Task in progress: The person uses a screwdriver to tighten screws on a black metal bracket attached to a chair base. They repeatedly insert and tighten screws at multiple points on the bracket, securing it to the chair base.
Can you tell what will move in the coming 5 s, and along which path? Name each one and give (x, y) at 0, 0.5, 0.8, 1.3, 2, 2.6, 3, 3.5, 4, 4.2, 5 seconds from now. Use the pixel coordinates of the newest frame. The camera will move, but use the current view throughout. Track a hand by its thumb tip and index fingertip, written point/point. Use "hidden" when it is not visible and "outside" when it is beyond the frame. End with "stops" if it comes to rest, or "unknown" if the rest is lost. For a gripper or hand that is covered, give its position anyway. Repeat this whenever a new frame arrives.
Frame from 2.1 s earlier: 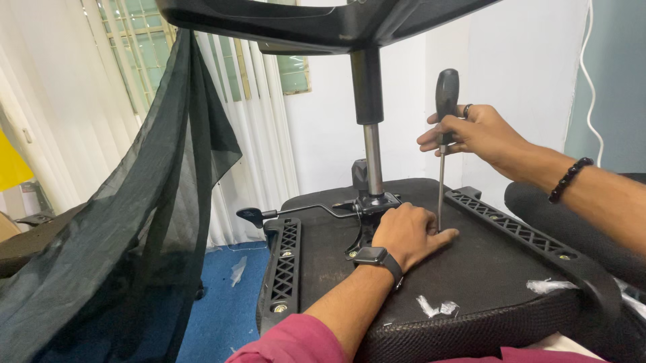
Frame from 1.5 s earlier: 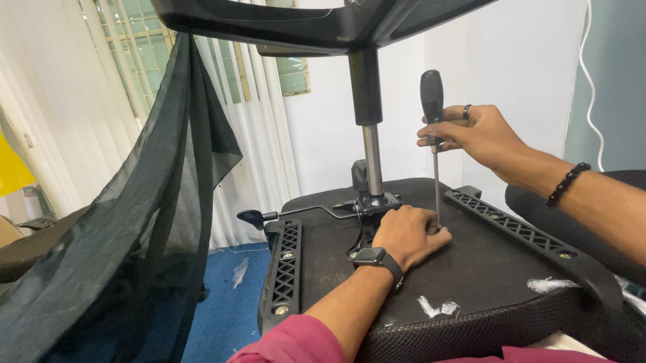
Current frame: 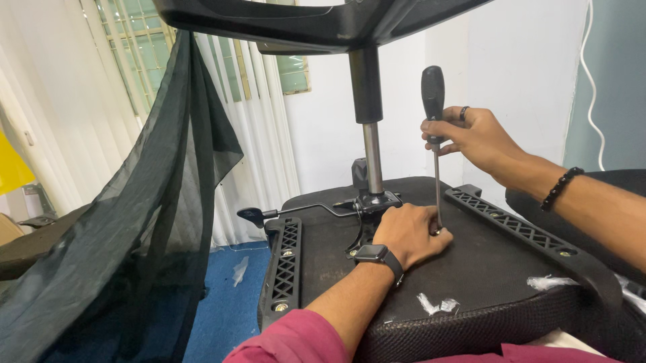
left hand: (449, 234)/(433, 233) (448, 231)/(429, 236) (448, 229)/(429, 236) (451, 229)/(429, 234) (448, 233)/(429, 234) (448, 231)/(429, 230) (438, 230)/(420, 230) (429, 232)/(407, 230) (443, 240)/(432, 235) (444, 242)/(423, 239) (436, 238)/(426, 238)
right hand: (427, 127)/(428, 129) (431, 124)/(427, 121) (431, 126)/(430, 120) (432, 128)/(428, 126) (432, 132)/(435, 123) (432, 132)/(433, 125) (431, 134)/(434, 126) (436, 135)/(440, 130) (431, 140)/(431, 130) (442, 136)/(434, 129) (427, 135)/(431, 131)

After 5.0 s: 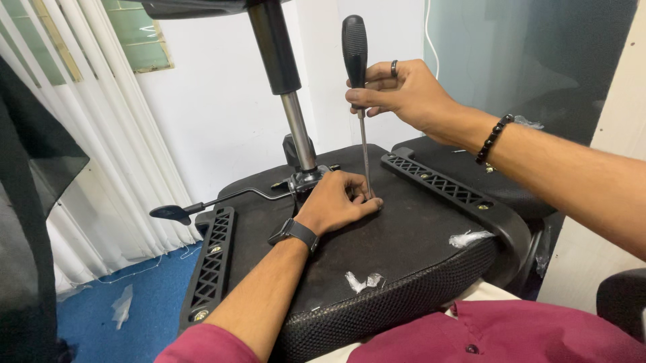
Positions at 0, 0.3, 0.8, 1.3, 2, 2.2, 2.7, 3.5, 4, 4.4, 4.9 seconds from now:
black-handled screwdriver: (360, 107) (356, 107) (366, 104) (358, 109) (349, 108) (355, 106) (399, 88) (428, 173) (418, 174) (418, 174) (422, 168)
brass screw: hidden hidden hidden hidden hidden hidden (365, 190) (355, 202) (284, 201) (352, 206) (375, 204)
left hand: (376, 204)/(365, 206) (379, 205)/(362, 207) (378, 204)/(361, 205) (377, 206)/(365, 203) (389, 196)/(363, 203) (381, 190)/(360, 203) (382, 191)/(361, 199) (364, 210)/(351, 203) (289, 211)/(280, 198) (353, 214)/(346, 202) (375, 212)/(370, 199)
right hand: (352, 98)/(354, 94) (353, 89)/(340, 87) (347, 96)/(345, 98) (358, 79)/(343, 88) (348, 84)/(331, 90) (359, 79)/(338, 92) (398, 56)/(384, 64) (385, 193)/(399, 176) (383, 195)/(386, 174) (384, 198)/(385, 177) (386, 177)/(390, 169)

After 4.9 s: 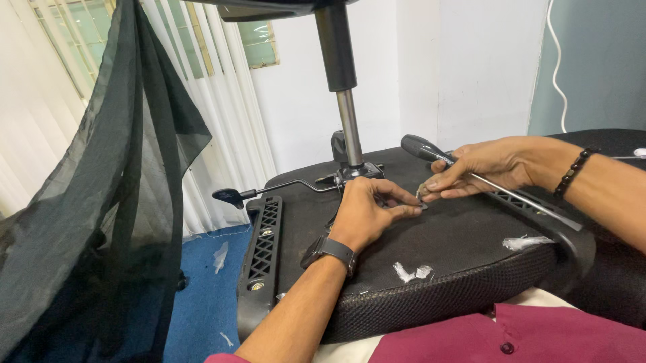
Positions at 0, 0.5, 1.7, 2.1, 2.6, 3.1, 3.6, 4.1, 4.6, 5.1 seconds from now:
black-handled screwdriver: (476, 176) (477, 183) (510, 178) (563, 177) (637, 194) outside (592, 146) (364, 100) (311, 141) (309, 139)
brass screw: (419, 206) hidden (459, 171) hidden hidden hidden (603, 186) hidden hidden hidden
brass washer: (420, 193) (422, 195) hidden hidden (577, 189) (596, 201) (606, 195) hidden hidden hidden
left hand: (418, 213)/(415, 201) (421, 210)/(422, 199) (462, 179)/(455, 167) (503, 177)/(494, 168) (522, 195)/(520, 183) (509, 195)/(509, 182) (375, 179)/(377, 172) (336, 185)/(335, 176) (329, 195)/(331, 196) (323, 194)/(329, 195)
right hand: (436, 181)/(442, 174) (433, 183)/(443, 175) (468, 169)/(471, 176) (515, 168)/(526, 171) (577, 188)/(611, 183) (596, 203)/(619, 200) (560, 114)/(565, 132) (334, 76)/(327, 95) (291, 109)/(288, 114) (290, 108)/(298, 48)

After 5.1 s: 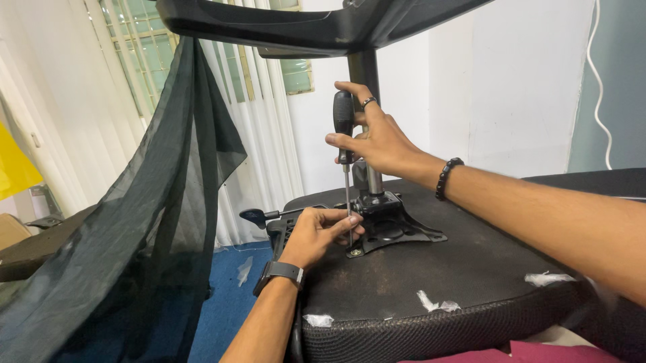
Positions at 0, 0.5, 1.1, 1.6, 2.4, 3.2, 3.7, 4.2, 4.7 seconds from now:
left hand: (354, 218)/(360, 220) (357, 219)/(361, 220) (360, 219)/(362, 222) (360, 222)/(361, 224) (360, 223)/(360, 229) (370, 222)/(367, 229) (365, 209)/(361, 206) (367, 205)/(355, 202) (360, 198)/(361, 200)
right hand: (331, 138)/(341, 84) (327, 140)/(332, 89) (330, 120)/(333, 98) (330, 124)/(334, 105) (326, 139)/(331, 97) (334, 114)/(331, 97) (332, 116)/(335, 96) (341, 150)/(343, 150) (341, 148)/(336, 146)

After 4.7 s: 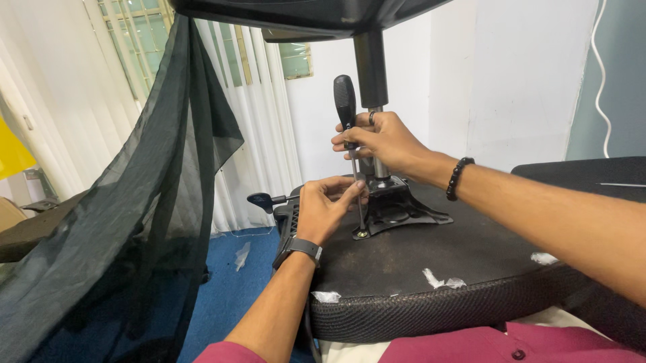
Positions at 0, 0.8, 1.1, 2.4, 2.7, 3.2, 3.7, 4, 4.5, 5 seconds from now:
left hand: (363, 183)/(364, 185) (360, 181)/(361, 182) (362, 182)/(358, 181) (362, 184)/(361, 189) (362, 185)/(360, 189) (365, 186)/(362, 193) (365, 188)/(363, 194) stops
right hand: (343, 131)/(338, 130) (336, 95)/(349, 78) (342, 90)/(351, 80) (338, 86)/(338, 77) (336, 89)/(338, 74) (335, 89)/(335, 75) (334, 88)/(335, 77) (329, 96)/(337, 81) (323, 94)/(336, 79) (325, 92)/(332, 80)

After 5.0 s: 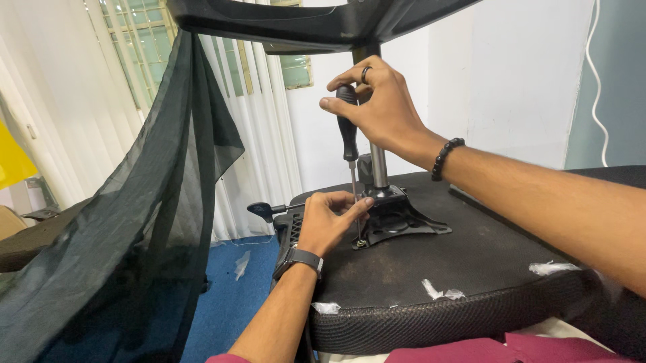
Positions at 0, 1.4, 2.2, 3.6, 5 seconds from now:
left hand: (370, 201)/(365, 207) (361, 193)/(361, 199) (363, 198)/(365, 199) (360, 246)/(366, 226) (362, 247)/(367, 237)
right hand: (326, 104)/(333, 92) (340, 107)/(347, 90) (347, 134)/(355, 116) (352, 136)/(347, 129) (361, 131)/(352, 136)

